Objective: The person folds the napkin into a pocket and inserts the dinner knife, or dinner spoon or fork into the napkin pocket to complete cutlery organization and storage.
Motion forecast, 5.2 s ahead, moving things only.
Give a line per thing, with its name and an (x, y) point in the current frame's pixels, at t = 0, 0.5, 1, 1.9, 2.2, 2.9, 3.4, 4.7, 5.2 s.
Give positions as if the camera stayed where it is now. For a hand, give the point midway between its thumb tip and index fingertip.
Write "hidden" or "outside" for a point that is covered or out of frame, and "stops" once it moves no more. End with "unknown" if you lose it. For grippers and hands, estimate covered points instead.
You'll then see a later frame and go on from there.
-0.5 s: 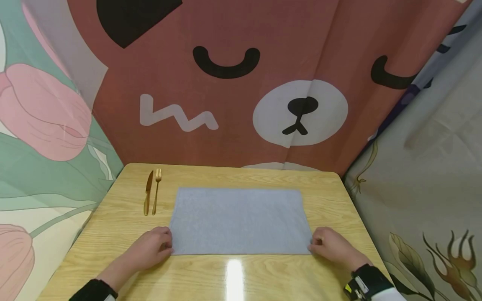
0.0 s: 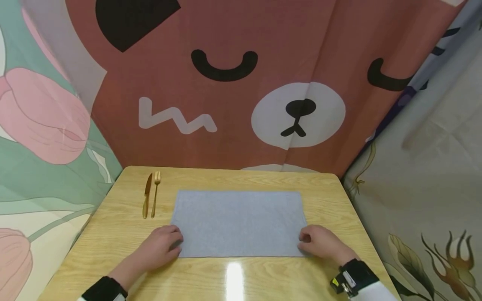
left hand: (184, 247) (207, 234) (229, 217) (208, 208) (205, 207) unknown
right hand: (301, 245) (264, 230) (237, 213) unknown

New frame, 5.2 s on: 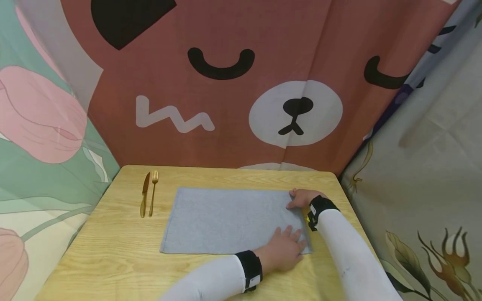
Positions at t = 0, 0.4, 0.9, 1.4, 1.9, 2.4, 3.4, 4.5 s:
right hand: (290, 200) (290, 200) (290, 200) (291, 200) (293, 193) (296, 193) (297, 188) (302, 183)

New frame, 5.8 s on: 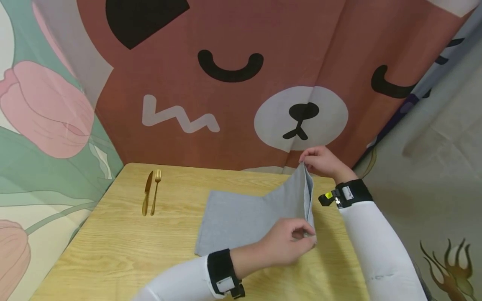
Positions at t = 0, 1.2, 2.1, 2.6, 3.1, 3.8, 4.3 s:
gray cloth napkin: (262, 219) (256, 212) (250, 212) (249, 218) (245, 221) (237, 224) (234, 225)
left hand: (318, 240) (291, 234) (265, 233) (255, 236) (243, 239) (226, 242) (216, 243)
right hand: (304, 160) (279, 154) (260, 160) (250, 164) (240, 170) (226, 180) (220, 188)

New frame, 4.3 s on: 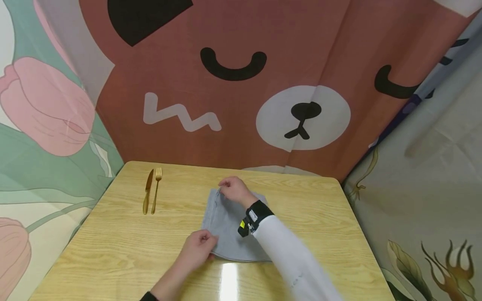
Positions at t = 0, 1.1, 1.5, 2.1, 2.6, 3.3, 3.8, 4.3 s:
right hand: (221, 188) (216, 190) (215, 193) (216, 203) (219, 204) (239, 203) (254, 202) (262, 199)

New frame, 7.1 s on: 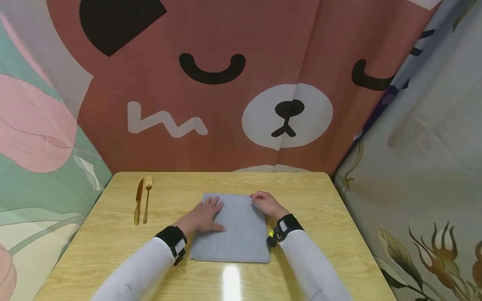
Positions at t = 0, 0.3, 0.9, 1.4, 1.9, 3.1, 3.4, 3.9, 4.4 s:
right hand: (254, 201) (254, 201) (254, 202) (253, 204) (246, 223) (254, 268) (255, 267) (259, 255) (267, 249)

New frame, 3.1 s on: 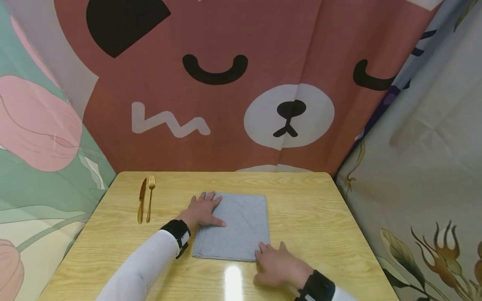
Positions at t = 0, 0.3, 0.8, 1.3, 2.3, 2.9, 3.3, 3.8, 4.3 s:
right hand: (256, 267) (257, 265) (261, 254) (269, 248) (267, 229) (264, 219) (261, 213) (258, 211) unknown

